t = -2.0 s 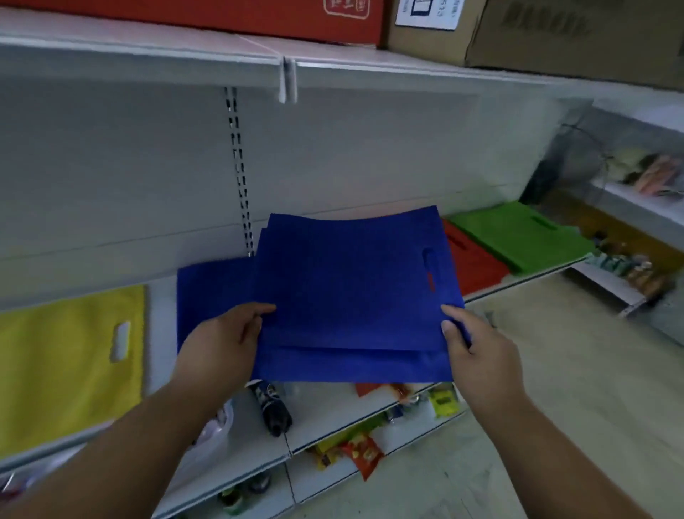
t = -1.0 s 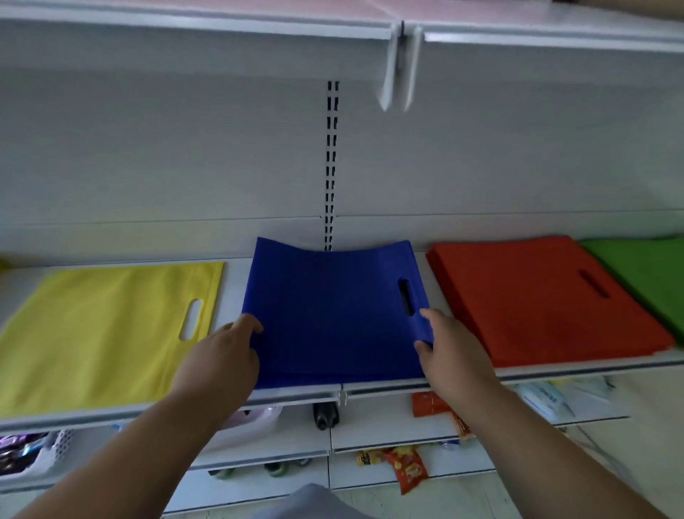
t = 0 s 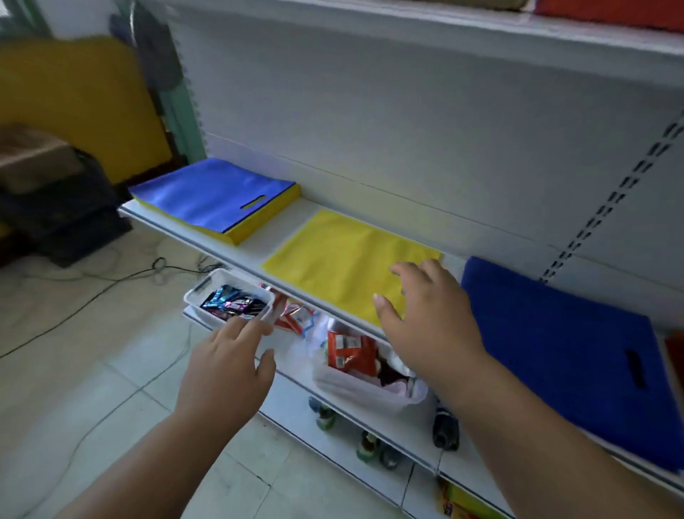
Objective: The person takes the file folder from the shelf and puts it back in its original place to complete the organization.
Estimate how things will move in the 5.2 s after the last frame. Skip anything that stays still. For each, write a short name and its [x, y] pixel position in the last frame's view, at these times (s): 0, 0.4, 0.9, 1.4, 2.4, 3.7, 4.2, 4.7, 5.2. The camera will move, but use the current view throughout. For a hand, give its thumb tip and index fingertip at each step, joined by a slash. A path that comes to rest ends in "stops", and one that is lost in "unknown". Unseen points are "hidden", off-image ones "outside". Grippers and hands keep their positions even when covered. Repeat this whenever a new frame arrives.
blue non-woven bag: [211, 193] [211, 193] [211, 193] [211, 193] [185, 201] [582, 381] [563, 336] [536, 339] [541, 341]
left hand: [266, 356]/[268, 337] [84, 320]/[87, 302] [99, 221]/[107, 214] [134, 186]/[140, 182] [104, 170]/[115, 172] [447, 304]/[464, 311] [466, 319]/[485, 312] [450, 321]/[467, 320] [461, 337]/[462, 323]
right hand: [379, 296]/[395, 273] [172, 232]/[202, 215] [184, 174]/[206, 163] [204, 203]/[232, 204] [177, 206]/[193, 195] outside outside [653, 407]/[658, 378] [651, 413]/[670, 418]

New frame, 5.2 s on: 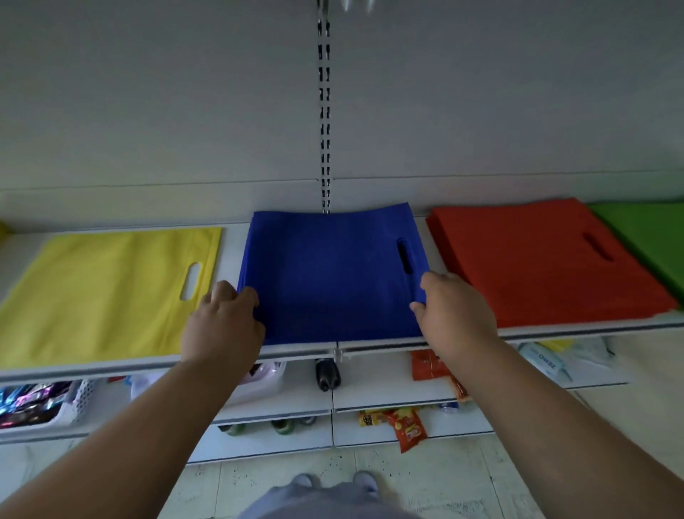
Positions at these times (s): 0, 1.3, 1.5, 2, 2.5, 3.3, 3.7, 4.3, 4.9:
blue non-woven bag: [333, 275] [350, 270] stops
yellow non-woven bag: outside outside outside outside outside outside [70, 288] [130, 294] [166, 294]
left hand: [252, 317]/[252, 300] outside outside outside outside outside outside outside outside
right hand: [416, 298]/[427, 295] outside outside outside outside outside [69, 331]/[89, 298] [168, 317]/[180, 307] outside

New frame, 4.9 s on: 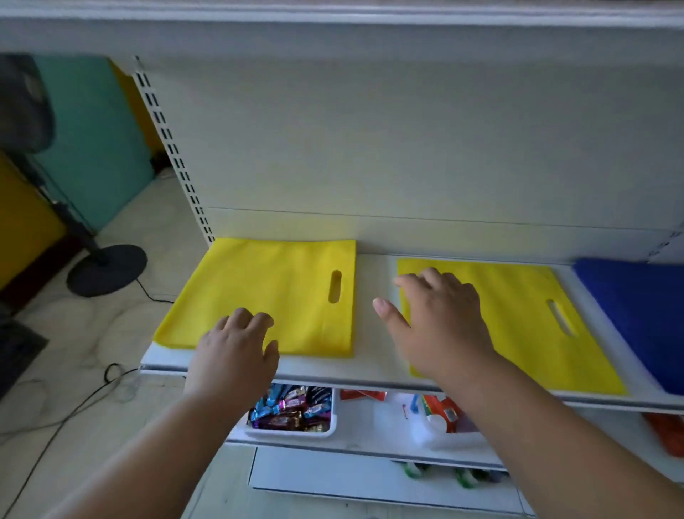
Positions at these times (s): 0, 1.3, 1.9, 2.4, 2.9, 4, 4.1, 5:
yellow non-woven bag: [267, 294] [277, 312] [295, 296] [457, 314] [480, 318] [512, 321] stops
left hand: [272, 348]/[265, 334] [137, 314]/[159, 311] [155, 313]/[173, 311] [383, 334]/[394, 328] [435, 346]/[440, 324] [335, 349]/[332, 335] [292, 343]/[293, 329] [149, 308]/[163, 295]
right hand: [382, 302]/[405, 304] [283, 327]/[329, 304] [328, 329]/[335, 305] [603, 359]/[597, 332] [631, 355]/[609, 321] [449, 302]/[463, 283] [407, 297]/[424, 281] [290, 325]/[319, 320]

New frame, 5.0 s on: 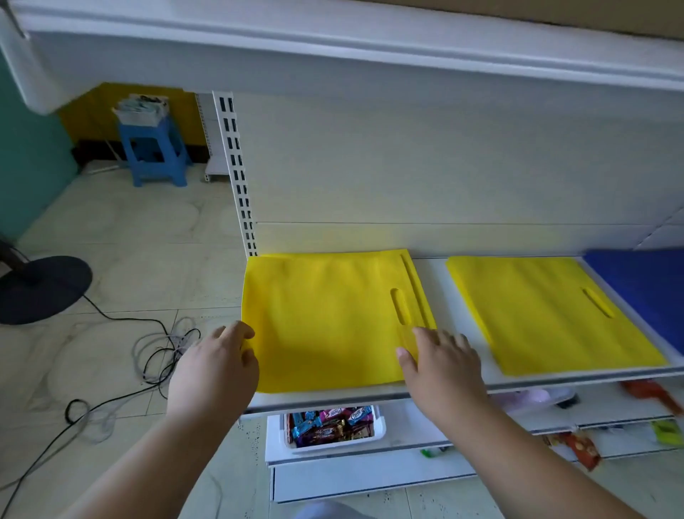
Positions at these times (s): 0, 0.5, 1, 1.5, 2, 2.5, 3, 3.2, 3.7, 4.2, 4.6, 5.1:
yellow non-woven bag: [331, 321] [342, 312] [511, 301] [567, 310] [556, 311] [553, 311] [553, 311] [553, 311] [553, 311] [553, 311] [553, 311] hidden
yellow non-woven bag: hidden hidden [338, 313] [338, 313] [338, 313] [338, 313] [338, 313] [338, 313] [338, 315] [329, 318] [362, 299] [524, 290]
left hand: [243, 346]/[249, 328] [254, 337]/[261, 328] [440, 319]/[438, 309] [520, 330]/[513, 316] [509, 342]/[500, 322] [483, 351]/[474, 334] [290, 348]/[283, 330] [269, 353]/[252, 337] [240, 352]/[245, 345] [242, 351]/[250, 331] [270, 335]/[275, 326] [475, 315]/[484, 308]
right hand: [400, 344]/[416, 334] [433, 321]/[433, 299] [619, 327]/[614, 306] [653, 324]/[642, 293] [633, 323]/[626, 310] [588, 309]/[582, 287] [435, 303]/[448, 288] [418, 323]/[431, 310] [399, 340]/[417, 327] [400, 346]/[411, 308] [460, 316]/[458, 292] [655, 315]/[647, 293]

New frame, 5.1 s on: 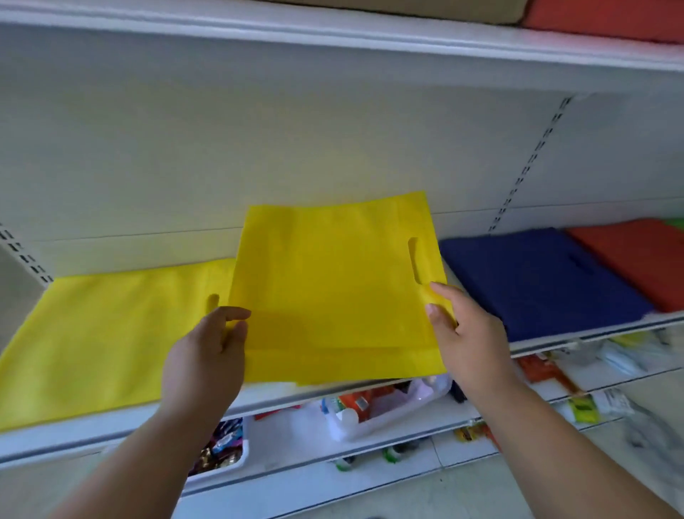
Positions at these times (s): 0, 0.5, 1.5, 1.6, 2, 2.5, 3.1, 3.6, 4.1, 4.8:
yellow non-woven bag: [337, 289] [371, 309] [400, 306] [400, 306] [400, 306] [400, 306] [400, 306] [400, 306] hidden hidden
yellow non-woven bag: [112, 337] [112, 337] [112, 337] [112, 337] [112, 337] [94, 349] [84, 353] [278, 311] [397, 305] [383, 306]
left hand: [239, 324]/[251, 316] [307, 337]/[314, 327] [125, 372]/[117, 350] [72, 384]/[66, 361] outside outside outside [168, 336]/[181, 333] [310, 336]/[319, 316] [310, 362]/[302, 341]
right hand: [430, 303]/[431, 280] [458, 307]/[451, 280] [250, 306]/[265, 282] [207, 305]/[225, 284] [178, 347]/[207, 327] [171, 365]/[201, 335] [165, 353]/[194, 312] [374, 305]/[373, 286] [466, 299]/[457, 271] [426, 298]/[426, 282]

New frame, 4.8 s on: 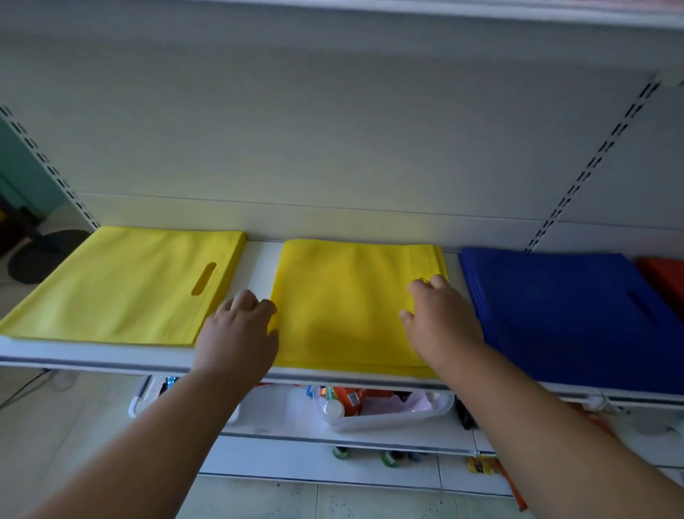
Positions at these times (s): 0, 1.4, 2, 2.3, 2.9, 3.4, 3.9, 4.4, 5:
yellow non-woven bag: [356, 305] [335, 301] [335, 301] [335, 301] hidden hidden hidden hidden hidden
yellow non-woven bag: [134, 285] [176, 292] [169, 287] [245, 278] [357, 306] [357, 305] [399, 308] stops
yellow non-woven bag: hidden hidden hidden [143, 283] [143, 283] [143, 283] [143, 283] [143, 283] [174, 294]
left hand: [270, 343]/[269, 321] outside/[7, 301] outside [71, 291]/[90, 286] [253, 315]/[274, 306] [274, 335]/[275, 313] [140, 313]/[147, 298] [26, 301]/[40, 285] outside/[20, 284]
right hand: [405, 306]/[413, 289] [169, 321]/[179, 328] [164, 285]/[178, 264] [251, 292]/[268, 270] [447, 319]/[440, 288] [436, 312]/[437, 292] [236, 282]/[249, 264] [156, 307]/[188, 291] [159, 315]/[189, 291]

